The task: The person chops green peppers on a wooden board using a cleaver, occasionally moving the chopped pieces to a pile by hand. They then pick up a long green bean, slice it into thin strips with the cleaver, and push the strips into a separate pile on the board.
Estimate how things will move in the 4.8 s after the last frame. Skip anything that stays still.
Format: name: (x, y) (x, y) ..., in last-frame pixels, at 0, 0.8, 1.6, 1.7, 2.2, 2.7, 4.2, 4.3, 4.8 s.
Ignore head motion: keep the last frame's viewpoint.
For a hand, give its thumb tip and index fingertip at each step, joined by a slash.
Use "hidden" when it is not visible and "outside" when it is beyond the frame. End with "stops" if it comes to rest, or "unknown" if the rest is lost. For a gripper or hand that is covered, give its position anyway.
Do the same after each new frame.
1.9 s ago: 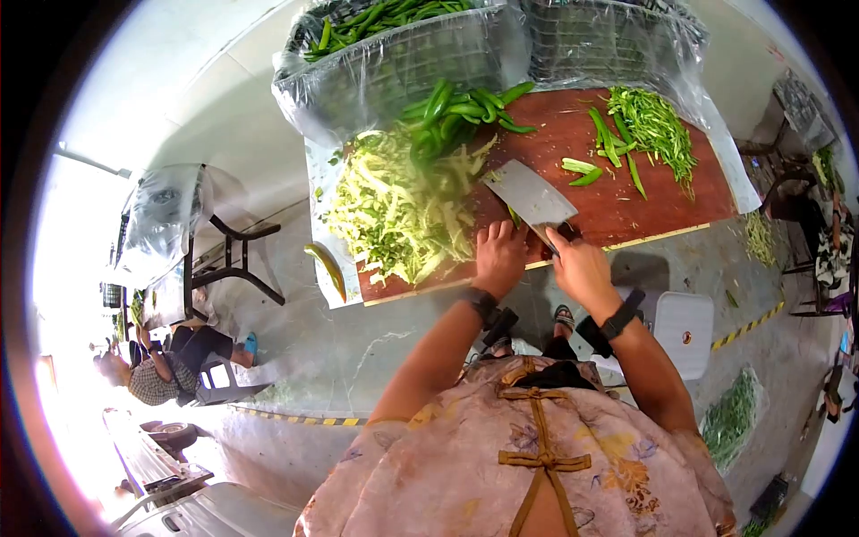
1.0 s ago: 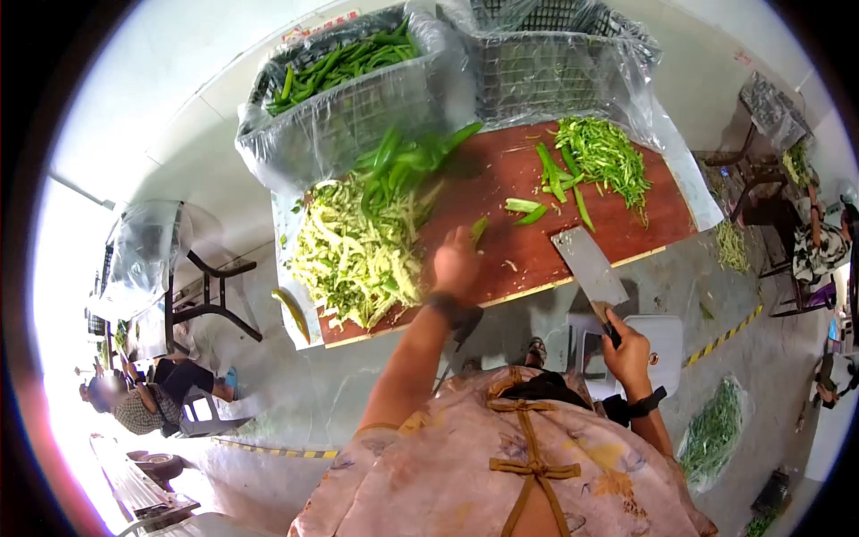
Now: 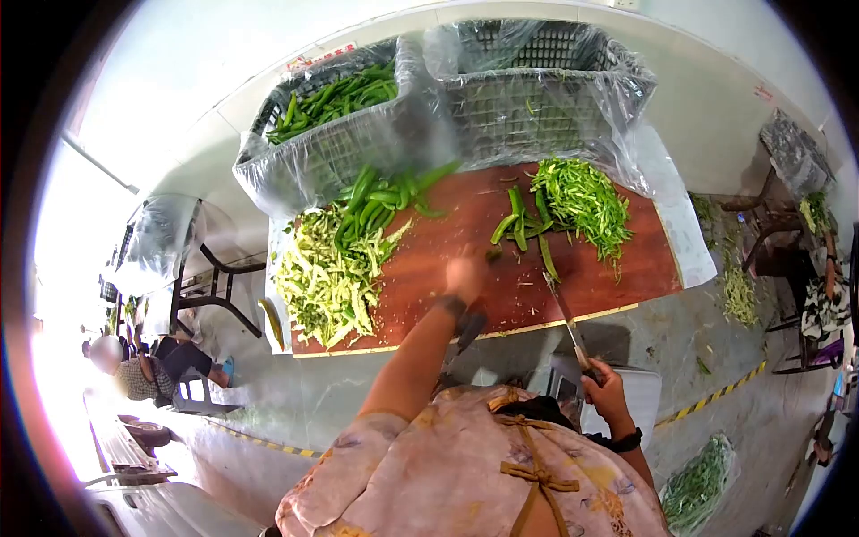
steel cleaver: (565, 311) (416, 280) (409, 271) (415, 284) (540, 297) (555, 307) (523, 302) (504, 307) (387, 268)
small green pepper piece: hidden hidden hidden hidden hidden hidden (346, 240) (351, 239) (338, 290)
left hand: (488, 260)/(485, 246) (418, 299)/(419, 293) (395, 284)/(403, 279) (395, 267)/(400, 258) (468, 236)/(468, 226) (509, 233)/(505, 210) (377, 270)/(377, 258) (380, 270)/(380, 258) (379, 308)/(377, 295)
right hand: (582, 374)/(584, 356) (446, 327)/(455, 295) (435, 324)/(440, 291) (447, 328)/(448, 294) (556, 361)/(567, 336) (577, 361)/(584, 338) (532, 344)/(534, 349) (514, 352)/(516, 358) (405, 303)/(409, 308)

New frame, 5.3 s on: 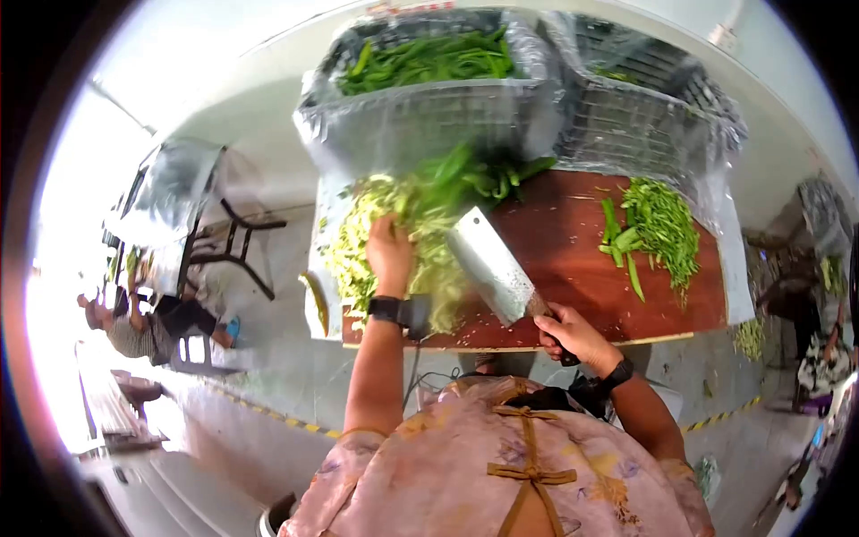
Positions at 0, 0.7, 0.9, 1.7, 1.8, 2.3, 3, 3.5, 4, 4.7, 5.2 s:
steel cleaver: (495, 268) (627, 290) (628, 288) (625, 285) (624, 284) (602, 276) (597, 275) (594, 273) (590, 266) (585, 258) (595, 275)
small green pepper piece: (549, 288) (629, 270) (629, 270) (629, 270) (629, 270) (638, 266) hidden hidden hidden hidden hidden
left hand: (401, 227)/(400, 215) (582, 270)/(586, 259) (581, 281)/(593, 265) (574, 273)/(581, 268) (578, 276)/(583, 273) (591, 282)/(596, 277) stops
right hand: (536, 316)/(534, 315) (633, 337)/(637, 333) (636, 335)/(638, 328) (633, 334)/(635, 323) (633, 333)/(634, 322) (618, 323)/(622, 313) (618, 317)/(620, 304) (616, 315)/(618, 304) (613, 303)/(616, 292) (610, 296)/(612, 288) (617, 317)/(621, 305)

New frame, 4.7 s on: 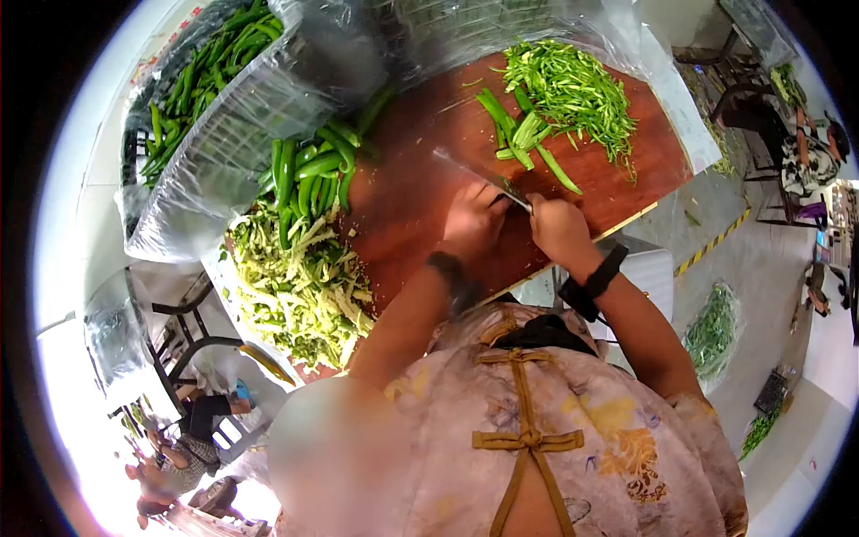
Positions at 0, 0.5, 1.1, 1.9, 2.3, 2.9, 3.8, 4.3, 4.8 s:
steel cleaver: (485, 179) (504, 196) (500, 193) (503, 193) (497, 190) (503, 194) (500, 195) (483, 183) (504, 196)
right hand: (535, 210)/(534, 198) (553, 234)/(552, 217) (550, 230)/(547, 214) (552, 231)/(550, 217) (548, 225)/(546, 215) (549, 229)/(547, 215) (547, 229)/(545, 215) (535, 214)/(532, 203) (553, 235)/(551, 223)

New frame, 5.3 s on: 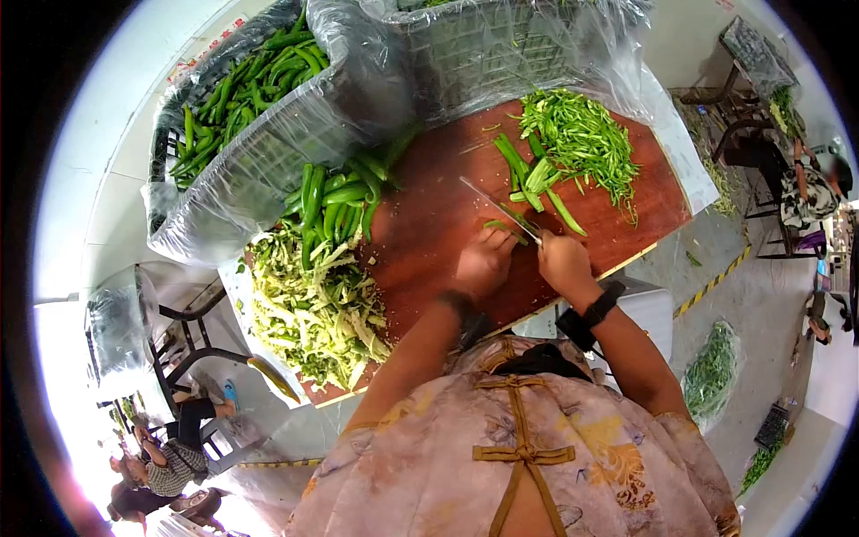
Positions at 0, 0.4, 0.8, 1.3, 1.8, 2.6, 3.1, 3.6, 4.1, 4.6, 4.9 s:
steel cleaver: (501, 209) (516, 235) (499, 207) (516, 240) (509, 211) (498, 208) (519, 244) (504, 233) (515, 240) (491, 220) (513, 231)
right hand: (541, 246)/(542, 240) (560, 276)/(560, 265) (539, 243)/(539, 233) (561, 277)/(559, 266) (545, 247)/(544, 236) (538, 244)/(537, 235) (563, 280)/(562, 266) (551, 268)/(549, 258) (558, 276)/(557, 265) (537, 250)/(541, 248) (555, 261)/(556, 254)

